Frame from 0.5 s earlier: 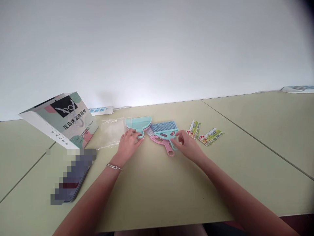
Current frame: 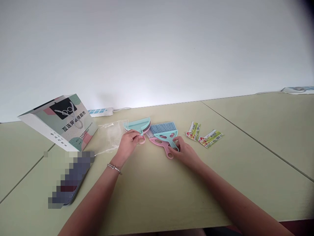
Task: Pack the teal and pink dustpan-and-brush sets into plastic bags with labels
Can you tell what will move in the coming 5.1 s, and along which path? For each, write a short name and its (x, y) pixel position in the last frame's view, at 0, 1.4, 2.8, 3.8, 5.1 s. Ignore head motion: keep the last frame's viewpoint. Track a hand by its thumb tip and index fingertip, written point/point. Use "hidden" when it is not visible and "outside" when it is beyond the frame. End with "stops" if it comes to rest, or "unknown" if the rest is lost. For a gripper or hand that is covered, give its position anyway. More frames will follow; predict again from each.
teal dustpan: (138, 125) (151, 155) (145, 154) (156, 165) (154, 171)
teal brush: (165, 134) (166, 133) (150, 155) (155, 160) (154, 168)
left hand: (140, 135)/(143, 138) (137, 147)/(140, 142) (130, 141)/(137, 138) (143, 151)/(146, 143) (143, 152)/(144, 156)
right hand: (168, 147)/(173, 144) (172, 135)/(167, 137) (154, 141)/(150, 139) (152, 137)/(154, 133) (148, 144)/(151, 148)

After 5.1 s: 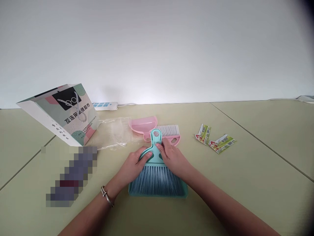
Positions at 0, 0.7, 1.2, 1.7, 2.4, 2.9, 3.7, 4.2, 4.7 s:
teal dustpan: (158, 172) (157, 173) (155, 166) (156, 167) (150, 154) (150, 152) (161, 152) (161, 156) (164, 154)
teal brush: (156, 168) (156, 169) (154, 163) (156, 164) (150, 151) (149, 147) (159, 149) (159, 152) (162, 151)
colorful paper label: (222, 144) (222, 144) (222, 144) (220, 143) (155, 163) (155, 156) (164, 151) (164, 154) (166, 151)
clear plastic bag: (114, 132) (114, 132) (114, 132) (114, 132) (114, 132) (114, 132) (114, 130) (114, 131) (137, 121)
left hand: (152, 152)/(152, 157) (152, 153)/(153, 157) (149, 149)/(149, 155) (150, 151)/(152, 153) (145, 143)/(145, 145) (149, 151)/(142, 141) (127, 139)/(123, 139) (127, 140)/(118, 132) (145, 155)/(144, 133)
right hand: (157, 144)/(160, 149) (157, 147)/(157, 151) (213, 126)/(214, 128) (219, 135)/(230, 138) (158, 153)/(162, 155) (168, 153)/(177, 148) (170, 147)/(167, 145) (170, 148)/(166, 147) (173, 146)/(169, 145)

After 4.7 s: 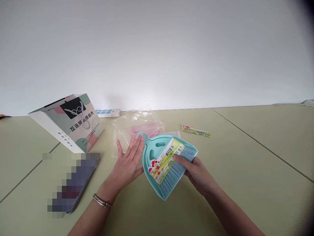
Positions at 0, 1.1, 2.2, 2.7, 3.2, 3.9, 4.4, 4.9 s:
teal dustpan: (166, 162) (167, 150) (163, 152) (157, 151) (155, 147) (159, 151) (154, 149) (154, 148)
teal brush: (163, 159) (166, 147) (162, 149) (156, 148) (154, 144) (158, 148) (153, 146) (153, 145)
colorful paper label: (166, 161) (171, 149) (161, 156) (156, 152) (155, 151) (157, 147) (153, 145) (153, 144)
clear plastic bag: (139, 129) (160, 133) (160, 138) (154, 140) (155, 142) (159, 147) (156, 152) (156, 154)
left hand: (146, 163)/(145, 140) (162, 194)/(166, 159) (153, 161)/(148, 143) (145, 152)/(144, 146) (146, 156)/(144, 146) (147, 155)/(145, 147) (143, 152)/(142, 145) (143, 152)/(143, 146)
right hand: (174, 154)/(171, 153) (176, 152)/(173, 149) (178, 150)/(180, 144) (178, 156)/(171, 145) (176, 156)/(171, 154) stops

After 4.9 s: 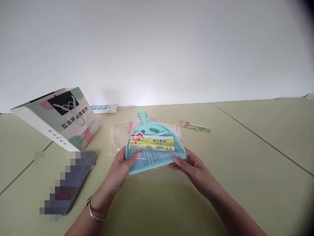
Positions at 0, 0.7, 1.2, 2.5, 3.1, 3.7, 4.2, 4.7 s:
teal dustpan: (153, 146) (158, 138) (167, 142) (162, 148) (166, 155) (164, 150) (158, 147) (157, 147)
teal brush: (152, 142) (157, 134) (167, 140) (162, 144) (166, 151) (164, 147) (159, 143) (157, 144)
colorful paper label: (152, 142) (156, 139) (167, 144) (161, 154) (166, 154) (165, 152) (158, 149) (159, 152)
clear plastic bag: (155, 152) (159, 148) (165, 154) (162, 160) (165, 165) (164, 154) (158, 149) (157, 151)
left hand: (141, 151)/(141, 144) (145, 157)/(143, 145) (131, 185)/(130, 135) (141, 175)/(144, 148) (123, 153)/(130, 138) (145, 158)/(142, 164) (142, 154)/(136, 159) (144, 156)/(142, 154)
right hand: (175, 158)/(170, 153) (180, 155)/(173, 144) (183, 146)/(179, 146) (180, 149)/(178, 134) (179, 149)/(178, 139) (182, 147)/(183, 136) (167, 167)/(186, 135) unknown

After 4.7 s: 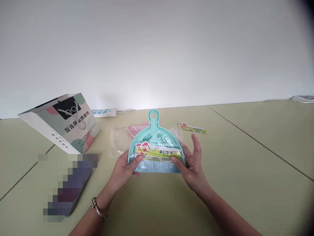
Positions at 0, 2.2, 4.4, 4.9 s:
teal dustpan: (156, 147) (237, 146) stops
teal brush: (156, 144) (234, 143) stops
pink dustpan: (136, 130) (140, 128) (148, 155) (153, 164)
pink brush: (172, 133) (172, 133) (203, 143) (153, 155)
colorful paper label: (157, 151) (238, 144) stops
clear plastic bag: (156, 150) (236, 148) stops
left hand: (144, 156)/(142, 154) (130, 147)/(128, 147) (128, 141)/(133, 134) (142, 149)/(144, 139)

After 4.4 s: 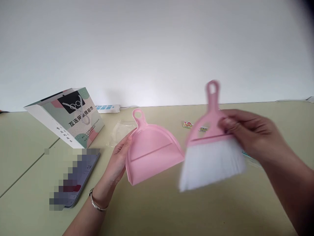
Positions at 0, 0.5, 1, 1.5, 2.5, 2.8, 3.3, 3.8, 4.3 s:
pink dustpan: (152, 152) (157, 161) (163, 168) (160, 170) (157, 166) (159, 166) (156, 163) (159, 164) (159, 158)
pink brush: (212, 142) (157, 152) (163, 161) (159, 163) (156, 162) (158, 162) (155, 158) (157, 157) (157, 152)
colorful paper label: (193, 127) (193, 127) (193, 127) (193, 127) (194, 126) (194, 126) (194, 117) (165, 166) (164, 160)
left hand: (132, 137)/(137, 130) (146, 146)/(148, 136) (152, 150)/(156, 144) (151, 149)/(155, 148) (150, 148)/(154, 148) (152, 148)/(155, 151) (147, 145)/(150, 145) (146, 144)/(150, 149) (155, 154)/(151, 144)
right hand: (217, 119)/(210, 116) (164, 135)/(158, 134) (155, 135)/(154, 137) (153, 137)/(153, 140) (174, 123)/(174, 125) (195, 131)/(197, 124) (191, 116)/(194, 122) (165, 161)/(177, 163) (171, 152)/(176, 141)

